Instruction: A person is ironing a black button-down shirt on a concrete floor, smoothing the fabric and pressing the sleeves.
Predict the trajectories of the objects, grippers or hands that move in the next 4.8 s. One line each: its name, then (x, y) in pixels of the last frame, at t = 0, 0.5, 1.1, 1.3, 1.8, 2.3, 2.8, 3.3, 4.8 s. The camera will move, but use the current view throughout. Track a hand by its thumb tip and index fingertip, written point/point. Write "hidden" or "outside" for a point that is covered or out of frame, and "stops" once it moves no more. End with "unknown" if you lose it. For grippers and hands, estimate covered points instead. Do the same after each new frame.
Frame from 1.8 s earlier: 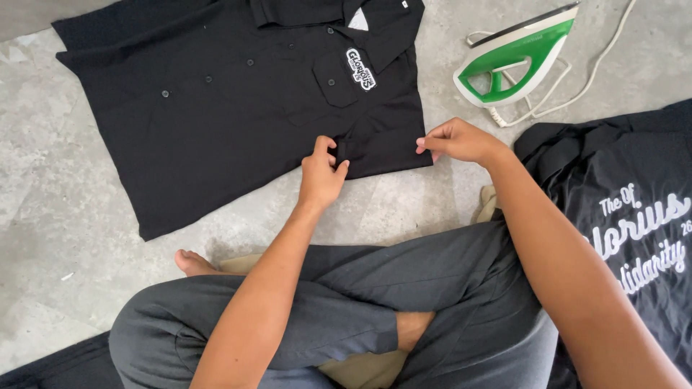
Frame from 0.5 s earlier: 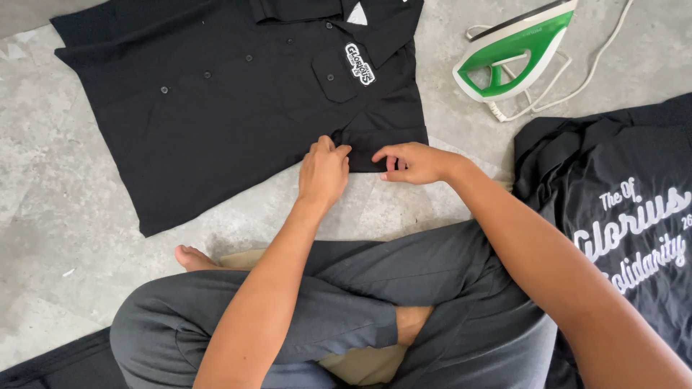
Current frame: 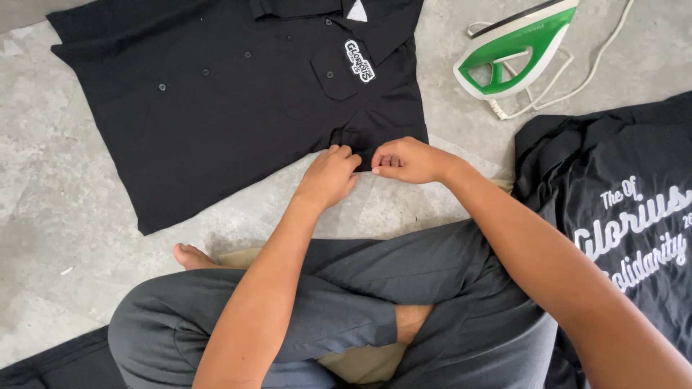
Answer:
black button-down shirt with chest patch: (253, 84) (253, 82) (249, 84) (251, 82) (273, 84) (276, 82) (274, 85) (267, 78) (257, 79)
left hand: (353, 176)/(358, 165) (344, 184)/(346, 170) (341, 179)/(334, 164) (343, 180)/(337, 161) (334, 224)/(313, 176) (338, 228)/(316, 180) (340, 225)/(314, 178) (182, 223)/(156, 218) (135, 218)/(124, 220)
right hand: (379, 174)/(379, 171) (381, 172)/(380, 169) (378, 171)/(375, 159) (383, 173)/(374, 159) (394, 174)/(389, 155) (384, 171)/(382, 150) (363, 162)/(367, 148) (341, 164)/(347, 142) (343, 155)/(338, 151)

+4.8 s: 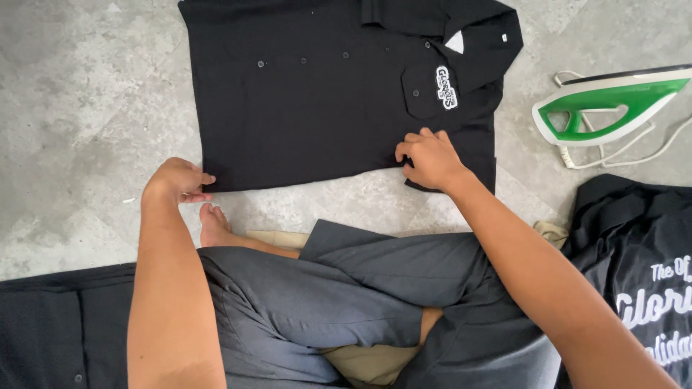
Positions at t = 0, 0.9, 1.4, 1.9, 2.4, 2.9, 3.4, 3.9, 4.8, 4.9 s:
left hand: (210, 181)/(200, 181) (212, 176)/(200, 178) (219, 183)/(210, 184) (218, 191)/(206, 184) (218, 183)/(207, 184) (223, 176)/(209, 182) (255, 145)/(238, 128) (262, 124)/(250, 99) (251, 127)/(227, 105) (250, 127)/(226, 105)
right hand: (408, 167)/(404, 163) (484, 109)/(509, 102) (491, 125)/(503, 137) (494, 137)/(500, 137) (505, 131)/(511, 139) (478, 133)/(496, 125) (414, 129)/(423, 102) (408, 135)/(418, 106) (454, 117)/(458, 109) (450, 126)/(457, 112)

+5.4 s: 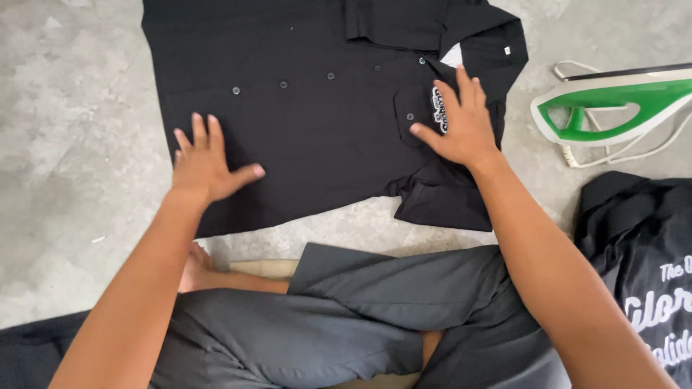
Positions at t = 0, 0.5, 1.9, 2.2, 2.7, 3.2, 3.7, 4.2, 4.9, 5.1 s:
green and white corded iron: (611, 109) (611, 109) (611, 109) (611, 109) (611, 109) (611, 109) (611, 109) (611, 109) (625, 98) (626, 96)
left hand: (259, 172)/(210, 121) (236, 229)/(200, 156) (213, 225)/(191, 160) (215, 223)/(193, 159) (215, 226)/(192, 160) (210, 186)/(167, 153) (228, 198)/(210, 165) (245, 178)/(241, 151) (632, 188)/(615, 132) (639, 181)/(628, 118)
right hand: (413, 130)/(438, 83) (393, 188)/(391, 114) (401, 186)/(395, 108) (399, 184)/(393, 108) (402, 187)/(396, 109) (406, 147)/(408, 108) (406, 142)/(417, 106) (454, 158)/(454, 139) (621, 121)/(633, 117) (620, 130)/(619, 127)

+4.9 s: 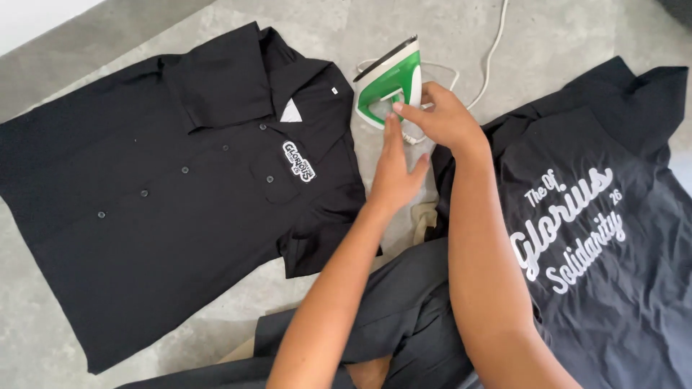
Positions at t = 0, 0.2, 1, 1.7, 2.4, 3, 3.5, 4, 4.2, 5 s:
green and white corded iron: (390, 86) (383, 87) (327, 152) (341, 140) (356, 139) (345, 135) (344, 138) (338, 139) (334, 147) (323, 146)
left hand: (425, 158)/(394, 117) (426, 151)/(390, 106) (296, 238)/(278, 208) (291, 233)/(275, 212) (293, 233)/(280, 205) (288, 231)/(278, 207) stops
right hand: (395, 106)/(412, 95) (396, 115)/(397, 111) (284, 163)/(283, 153) (289, 137)/(293, 130) (306, 140)/(310, 131) (294, 133)/(295, 124) (305, 139)/(304, 120) (297, 137)/(293, 123) (295, 154)/(289, 140) (287, 159)/(278, 145)

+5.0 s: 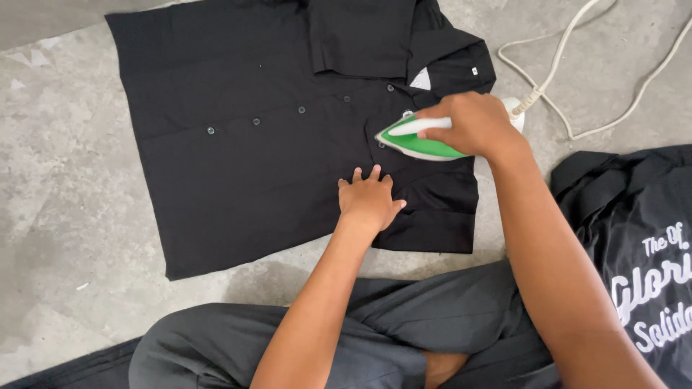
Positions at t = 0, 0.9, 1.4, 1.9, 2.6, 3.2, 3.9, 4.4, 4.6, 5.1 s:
green and white corded iron: (446, 133) (449, 135) (441, 131) (452, 134) (462, 127) (422, 124) (422, 138) (415, 132) (418, 135) (409, 148)
left hand: (397, 201)/(386, 178) (399, 201)/(388, 180) (398, 202)/(387, 178) (398, 205)/(389, 180) (401, 202)/(390, 178) (401, 204)/(390, 177) (203, 179)/(195, 155) (182, 212)/(164, 186) (182, 211)/(175, 187) (177, 210)/(173, 186)
right hand: (429, 134)/(421, 118) (435, 138)/(424, 119) (420, 127)/(414, 111) (435, 132)/(428, 115) (441, 113)/(440, 98) (403, 105)/(407, 88) (402, 122)/(400, 106) (396, 122)/(402, 101) (398, 119)/(410, 98) (395, 132)/(400, 114)

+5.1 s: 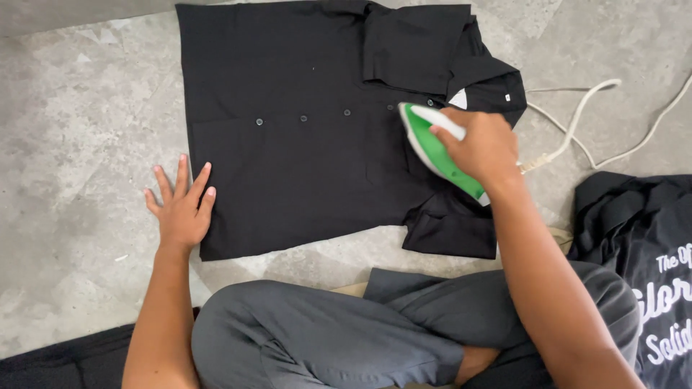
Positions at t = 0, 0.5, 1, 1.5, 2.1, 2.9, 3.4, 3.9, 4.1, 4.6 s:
green and white corded iron: (450, 148) (418, 148) (410, 148) (423, 154) (419, 172) (365, 197) (345, 200) (383, 163) (369, 148) (368, 153)
left hand: (211, 191)/(209, 168) (204, 191)/(209, 168) (207, 192)/(210, 170) (216, 195)/(209, 171) (231, 235)/(201, 195) (208, 237)/(186, 247) (209, 242)/(189, 235) (212, 210)/(214, 185) stops
right hand: (440, 132)/(443, 116) (402, 126)/(404, 113) (393, 129)/(391, 119) (400, 144)/(400, 127) (400, 188)/(388, 172) (341, 212)/(336, 199) (318, 198)/(317, 184) (359, 141)/(370, 130) (347, 126)/(357, 118) (348, 134)/(353, 128)

